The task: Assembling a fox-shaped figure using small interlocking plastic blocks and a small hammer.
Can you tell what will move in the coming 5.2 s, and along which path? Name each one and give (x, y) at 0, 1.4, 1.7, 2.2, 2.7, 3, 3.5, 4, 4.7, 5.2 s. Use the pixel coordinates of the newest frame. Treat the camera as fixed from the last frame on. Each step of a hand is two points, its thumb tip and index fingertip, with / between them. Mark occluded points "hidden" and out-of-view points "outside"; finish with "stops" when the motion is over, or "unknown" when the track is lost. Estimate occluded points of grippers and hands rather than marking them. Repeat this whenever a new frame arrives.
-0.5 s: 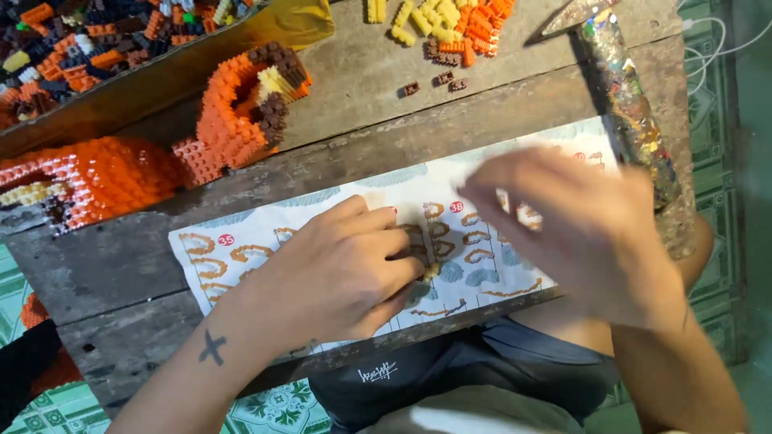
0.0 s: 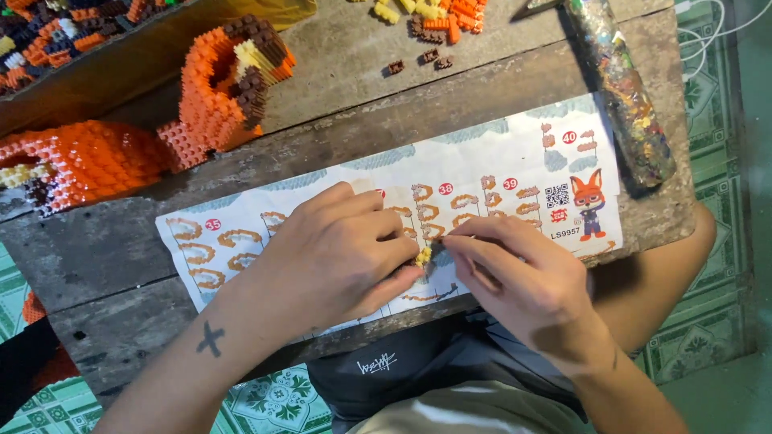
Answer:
small brown block: (394, 68) (394, 68) (391, 74) (428, 163) (462, 243) (453, 248) (428, 259) (425, 259) (426, 253) hidden
small brown block: (437, 245) hidden hidden (422, 266) (422, 270) (422, 267) hidden hidden hidden hidden
left hand: (424, 272)/(385, 263) (421, 273)/(397, 264) (414, 277)/(394, 264) (395, 267)/(379, 260) (419, 256)/(387, 267) (415, 251)/(385, 267) (416, 253)/(386, 267) (416, 258)/(389, 266) (402, 252)/(383, 266) (420, 299)/(413, 271)
right hand: (456, 247)/(449, 240) (445, 269)/(436, 260) (411, 102)/(389, 78) (474, 220)/(470, 216) (478, 267)/(468, 253) (473, 272)/(465, 259) (435, 274)/(439, 271) (435, 274)/(435, 269) (432, 274)/(435, 264) (451, 255)/(434, 236)

